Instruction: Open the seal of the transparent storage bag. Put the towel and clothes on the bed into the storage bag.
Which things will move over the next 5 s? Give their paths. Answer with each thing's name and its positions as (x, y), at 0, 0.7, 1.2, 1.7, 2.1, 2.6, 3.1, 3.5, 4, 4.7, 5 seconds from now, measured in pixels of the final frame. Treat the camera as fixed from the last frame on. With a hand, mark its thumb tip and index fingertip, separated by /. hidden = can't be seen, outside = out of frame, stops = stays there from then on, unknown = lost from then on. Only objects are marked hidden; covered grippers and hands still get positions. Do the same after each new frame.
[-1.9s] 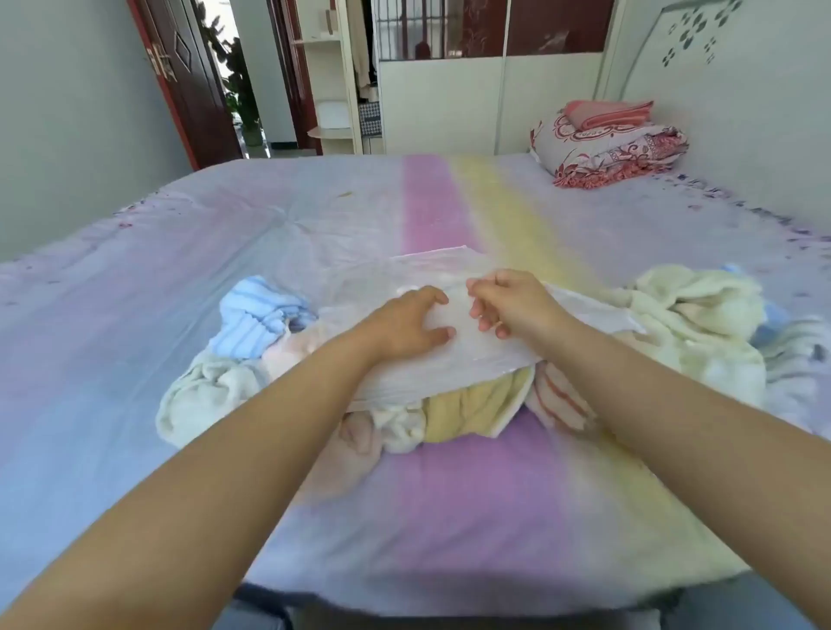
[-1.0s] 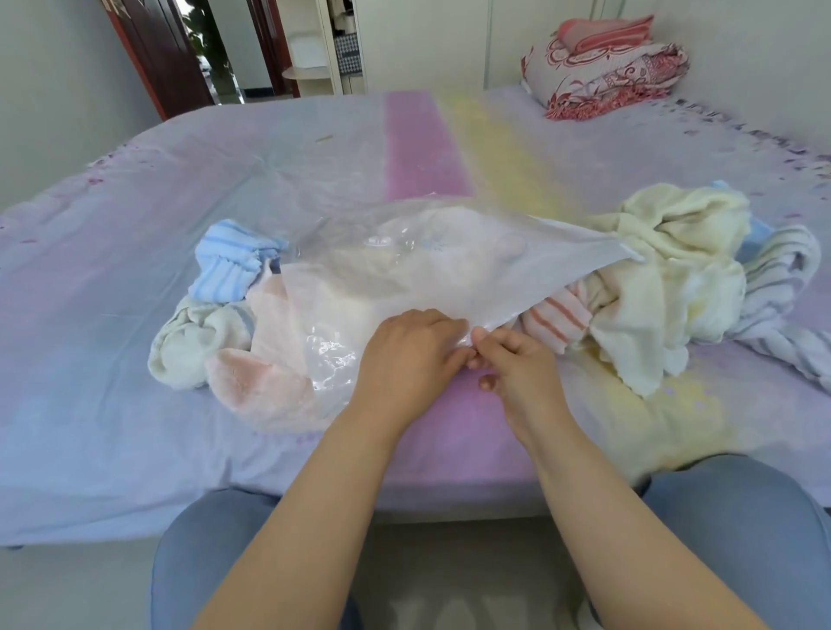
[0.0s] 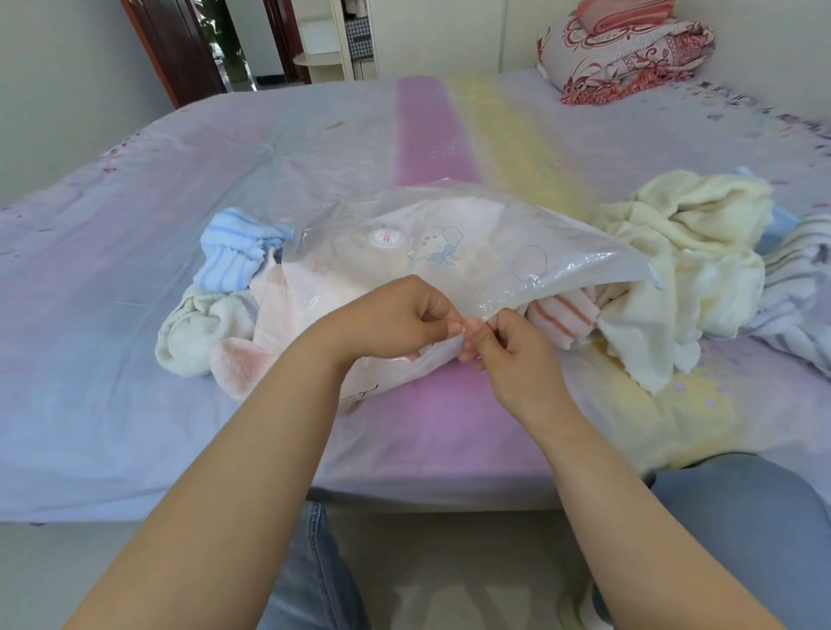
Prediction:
transparent storage bag: (441, 266) (444, 264) (446, 256) (440, 260) (441, 263) (454, 254) (463, 224) (423, 55) (315, 157) (139, 191) (143, 205)
small cream cloth: (366, 338) (366, 338) (366, 338) (366, 338) (366, 338) (366, 338) (366, 338) (366, 338) (366, 338) (366, 338) (345, 308)
left hand: (456, 322)/(459, 339) (473, 329)/(473, 336) (479, 309)/(483, 318) (483, 318)/(480, 312) (462, 351)/(465, 349) (394, 151)/(411, 136) (400, 152)/(403, 129) outside (256, 103)/(275, 29) (89, 170)/(106, 90) (89, 194)/(126, 171)
right hand: (469, 316)/(472, 344) (489, 321)/(482, 346) (496, 305)/(483, 330) (495, 321)/(502, 335) (494, 331)/(495, 348) (511, 368)/(509, 379) (450, 319)/(469, 312) (448, 202)/(454, 219) (367, 270)/(355, 221) (246, 256)/(245, 223) (302, 320)/(334, 258)

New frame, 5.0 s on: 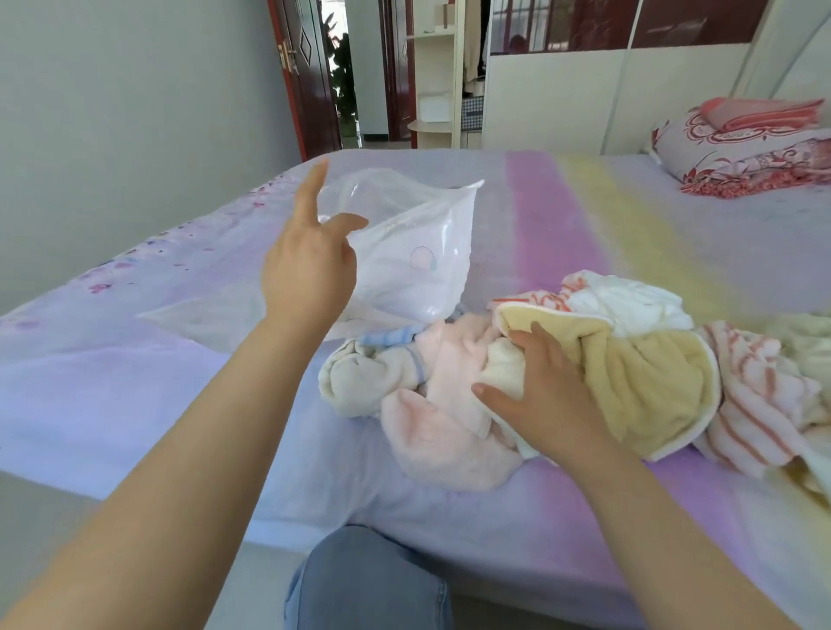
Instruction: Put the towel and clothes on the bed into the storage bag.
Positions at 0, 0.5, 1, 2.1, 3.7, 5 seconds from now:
transparent storage bag: (370, 260) (347, 267) (347, 267) (347, 270) (311, 281) (332, 297)
small cream cloth: (506, 377) (585, 378) (507, 360) (251, 314) stops
fluffy pink towel: (444, 409) (444, 409) (444, 409) (461, 396) (471, 308) (331, 311)
left hand: (332, 245)/(360, 228) (534, 432)/(524, 370) (417, 355)/(435, 358) (347, 327)/(369, 347) (337, 349)/(350, 380) (329, 338)/(338, 373)
right hand: (478, 385)/(511, 328) (567, 360)/(600, 336) (484, 359)/(496, 331) (436, 482)/(447, 426) (495, 310)/(493, 277) (391, 304)/(377, 275)

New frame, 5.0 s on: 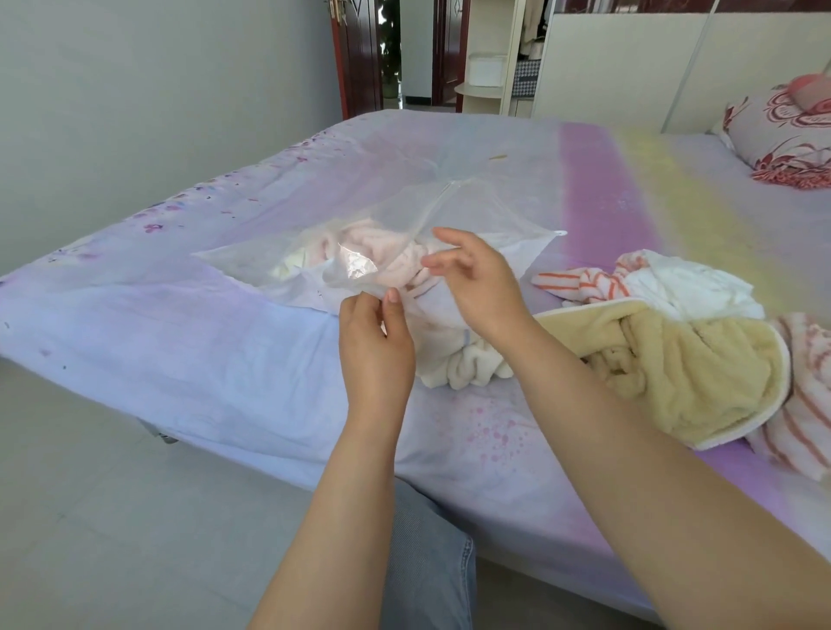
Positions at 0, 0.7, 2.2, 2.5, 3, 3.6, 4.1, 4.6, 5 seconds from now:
transparent storage bag: (396, 247) (400, 237) (415, 266) (415, 271) (410, 269) (401, 260) (396, 282) (409, 290) (398, 283)
off-white towel with blue trim: (461, 360) (425, 346) (562, 465) (578, 468) (702, 377) (522, 433) (499, 397) (497, 386) (538, 392)
left hand: (386, 289)/(394, 324) (362, 244)/(385, 268) (418, 291)/(438, 305) (420, 293)/(438, 304) (415, 297)/(437, 310) (426, 327)/(424, 351) (429, 341)/(435, 373) (429, 342)/(446, 375) (420, 346)/(437, 376)
right hand: (448, 263)/(436, 232) (453, 367)/(462, 343) (530, 534)/(570, 418) (578, 459)/(605, 411) (741, 353)/outside (492, 299)/(468, 286) (539, 447)/(563, 462) (475, 529)/(501, 543) (556, 414)/(568, 390)

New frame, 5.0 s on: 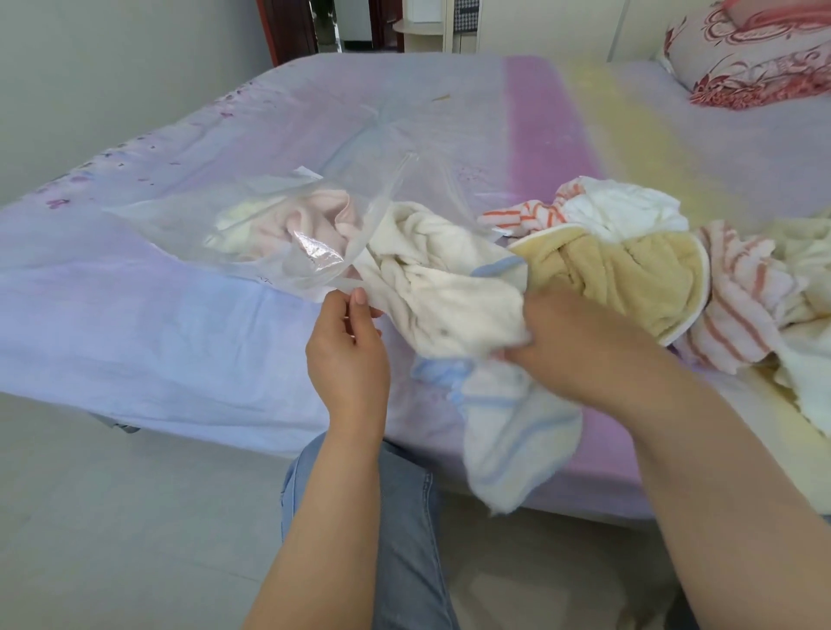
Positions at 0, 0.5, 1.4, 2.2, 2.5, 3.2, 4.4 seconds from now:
transparent storage bag: (312, 223) (304, 237) (294, 243) (315, 278) (319, 283) (320, 278) (332, 291)
off-white towel with blue trim: (461, 318) (389, 253) (310, 258) (272, 338) stops
blue striped cloth: (444, 377) (444, 377) (444, 377) (468, 380) (506, 401) (399, 304) (360, 304)
left hand: (350, 291)/(371, 321) (338, 303)/(347, 336) (317, 313)/(339, 330) (348, 350)/(366, 364) (350, 354)/(362, 381) (381, 361)/(387, 382) (392, 365)/(395, 380)
right hand: (489, 342)/(502, 318) (388, 293)/(367, 269) (388, 292)/(392, 255) (461, 359)/(476, 297) (490, 372)/(484, 350) (350, 320)/(347, 295) (411, 311)/(401, 329)

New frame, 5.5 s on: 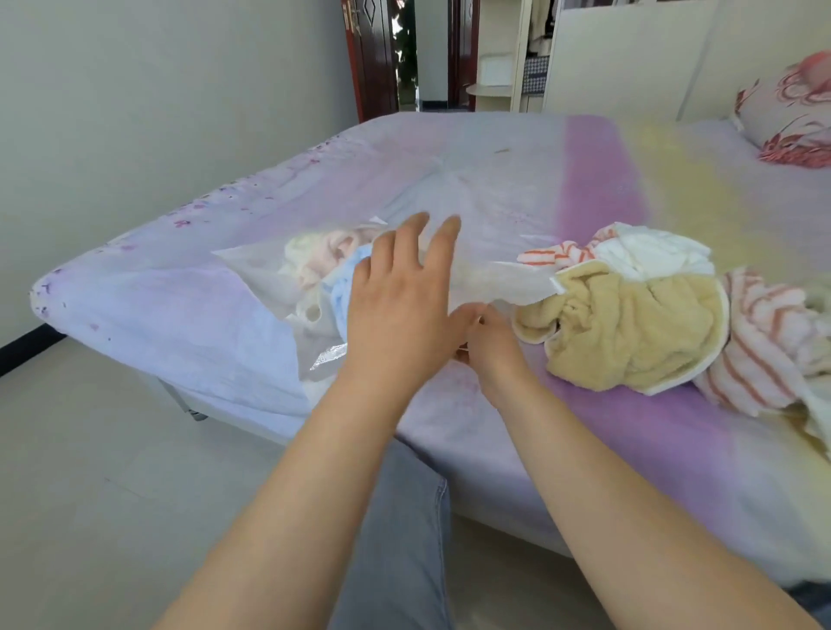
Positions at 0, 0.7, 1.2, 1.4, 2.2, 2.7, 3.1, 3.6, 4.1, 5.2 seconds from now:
transparent storage bag: (335, 288) (413, 181) (506, 268) (513, 278) (493, 281) (486, 281) (474, 278) (496, 282) (490, 283) (488, 284)
blue striped cloth: (344, 286) (363, 202) (493, 257) stops
yellow towel with white edging: (630, 327) (630, 327) (632, 341) (625, 351) outside (543, 299) (571, 306) stops
small white cloth: hidden hidden (727, 284) (727, 284) (727, 284) (727, 284) (727, 284) (727, 284) (687, 312) (624, 322)
left hand: (482, 299)/(452, 223) (364, 6)/(372, 39) (537, 135)/(541, 132) (549, 162)/(545, 143) (577, 181)/(535, 223) (541, 179)/(520, 237) (551, 206)/(551, 250) (500, 244)/(509, 247) (490, 254)/(504, 253) (539, 234)/(541, 259)
right hand: (461, 322)/(454, 314) (545, 156)/(535, 148) (590, 377)/(596, 314) (614, 362)/(625, 332) outside (534, 333)/(529, 293) (494, 330)/(513, 334) (721, 257)/(686, 269) (645, 316)/(674, 291) (560, 351)/(532, 348)

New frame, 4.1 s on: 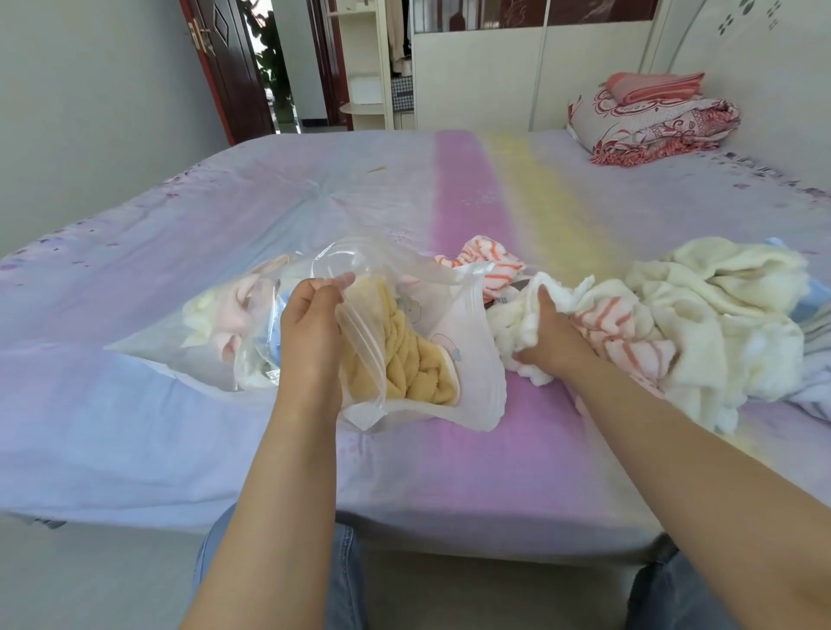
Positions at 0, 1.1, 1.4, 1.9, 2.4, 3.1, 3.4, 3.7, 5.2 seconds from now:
transparent storage bag: (338, 327) (330, 333) (324, 337) (331, 327) (349, 328) (345, 331) (342, 337) (339, 336) (341, 344)
small white cloth: (526, 325) (443, 370) (438, 378) (382, 320) (410, 336) stops
crumpled white and cream cloth: (517, 260) (517, 260) (517, 260) (517, 260) (517, 260) (572, 290) (563, 347) (416, 384) hidden
pink towel with red stripes: (626, 340) (626, 340) (626, 340) (626, 340) (626, 340) (626, 340) (626, 340) (626, 340) (402, 386)
left hand: (334, 295)/(345, 295) (373, 273)/(379, 298) (377, 277)/(384, 301) (344, 279)/(359, 287) (352, 263)/(361, 276) (349, 270)/(354, 286) (354, 276)/(370, 284) (356, 282)/(381, 289) (352, 301)/(383, 313)
right hand: (508, 322)/(529, 293) (421, 384)/(401, 381) (456, 367)/(455, 344) (364, 347)/(354, 348) (549, 254)/(530, 248) (549, 290)/(553, 288) (578, 344)/(555, 327) (426, 406)/(427, 350) (388, 371)/(365, 360)

